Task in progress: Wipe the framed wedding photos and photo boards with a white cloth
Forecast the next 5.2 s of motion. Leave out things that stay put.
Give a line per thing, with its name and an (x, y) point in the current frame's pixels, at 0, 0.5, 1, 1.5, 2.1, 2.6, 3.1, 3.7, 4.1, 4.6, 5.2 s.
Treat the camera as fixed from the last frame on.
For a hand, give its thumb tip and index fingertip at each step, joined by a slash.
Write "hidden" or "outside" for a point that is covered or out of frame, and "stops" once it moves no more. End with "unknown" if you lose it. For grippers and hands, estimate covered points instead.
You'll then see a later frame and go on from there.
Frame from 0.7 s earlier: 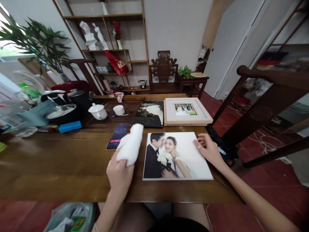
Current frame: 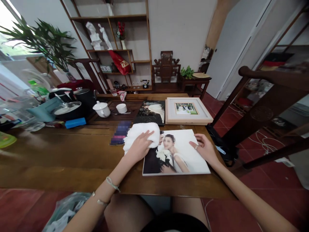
white cloth: (142, 137) (145, 136) (144, 161) (148, 135) (153, 173) (150, 136) (153, 150) (166, 157) (169, 139) (175, 155) (148, 138)
left hand: (147, 145)/(151, 146) (154, 145)/(154, 146) (156, 177)/(157, 178) (159, 142)/(159, 140) (165, 194)/(166, 191) (161, 144)/(161, 141) (166, 164)/(167, 160) (178, 174)/(177, 171) (180, 152)/(181, 148) (190, 171)/(189, 165) (155, 147)/(159, 145)
right hand: (191, 141)/(194, 136) (191, 143)/(188, 138) (187, 146)/(183, 139) (187, 146)/(183, 139) (185, 147)/(181, 139) (185, 146)/(181, 139) (186, 145)/(182, 138) (188, 143)/(183, 138) (190, 144)/(184, 139) (191, 141)/(186, 134) (187, 143)/(184, 136)

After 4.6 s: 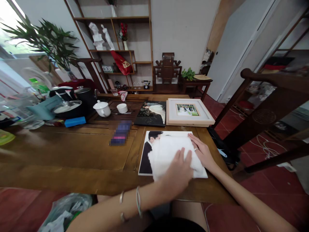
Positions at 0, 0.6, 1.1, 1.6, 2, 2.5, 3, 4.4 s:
white cloth: (175, 157) (147, 139) (147, 174) (141, 139) (145, 178) (149, 138) (156, 174) (161, 147)
left hand: (190, 174)/(189, 168) (155, 149)/(159, 147) (157, 192)/(161, 191) (147, 148)/(150, 150) (152, 203)/(156, 204) (155, 150)/(157, 146) (165, 202)/(167, 190) (176, 162)/(172, 157)
right hand: (192, 143)/(186, 136) (187, 145)/(184, 138) (186, 149)/(183, 141) (187, 150)/(182, 141) (186, 149)/(182, 141) (186, 149)/(182, 140) (186, 149)/(182, 141) (188, 146)/(182, 140)

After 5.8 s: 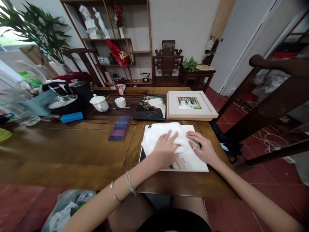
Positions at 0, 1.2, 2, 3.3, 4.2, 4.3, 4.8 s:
white cloth: (164, 140) (169, 152) (159, 141) (155, 140) (152, 131) (151, 140) (157, 146)
left hand: (178, 152)/(179, 147) (186, 170)/(184, 163) (175, 154)/(174, 149) (162, 157)/(166, 154) (156, 143)/(159, 140) (154, 153)/(158, 151) (162, 161)/(166, 156)

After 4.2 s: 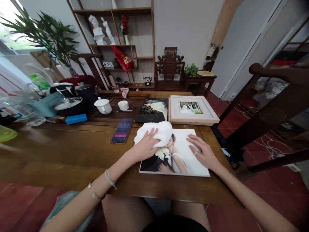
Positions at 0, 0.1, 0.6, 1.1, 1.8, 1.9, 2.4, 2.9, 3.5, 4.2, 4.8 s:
white cloth: (154, 135) (152, 143) (159, 149) (165, 160) (164, 143) (172, 163) (171, 147) (176, 163) (169, 152) (162, 151) (156, 150)
left hand: (158, 147)/(161, 143) (156, 157)/(159, 155) (164, 165)/(167, 160) (174, 180)/(176, 172) (174, 158)/(175, 154) (185, 183)/(185, 178) (185, 161)/(185, 153) (188, 174)/(188, 167) (180, 169)/(179, 162) unknown

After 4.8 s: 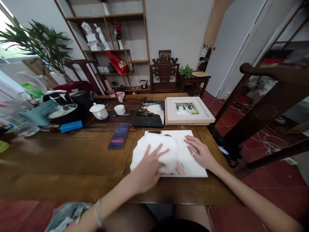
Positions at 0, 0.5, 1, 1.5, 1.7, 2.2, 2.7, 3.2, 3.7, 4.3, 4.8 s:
white cloth: (154, 153) (152, 139) (152, 174) (149, 137) (150, 136) (155, 171) (147, 136) (161, 172) (154, 139) (161, 150) (161, 152)
left hand: (160, 173)/(168, 172) (160, 150)/(163, 148) (165, 197)/(167, 190) (161, 149)/(160, 144) (160, 147)/(160, 141) (167, 192)/(170, 183) (158, 144)/(159, 141) (172, 196)/(173, 187) (165, 151)/(167, 146) (172, 166)/(174, 160) (174, 170)/(174, 164)

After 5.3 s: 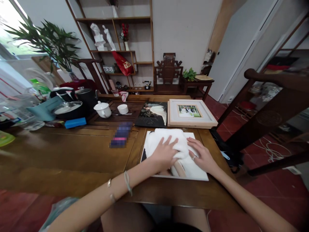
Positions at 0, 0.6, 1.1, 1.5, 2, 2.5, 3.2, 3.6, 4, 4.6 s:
white cloth: (167, 145) (176, 186) (168, 154) (181, 184) (175, 137) (155, 137) (152, 149) (153, 140) (158, 172) (156, 146)
left hand: (178, 160)/(179, 155) (194, 204)/(191, 194) (183, 164)/(182, 154) (197, 196)/(193, 183) (183, 143)/(186, 142) (161, 148)/(165, 145) (158, 164)/(162, 162) (161, 151)/(163, 147) (166, 195)/(170, 185) (165, 164)/(168, 160)

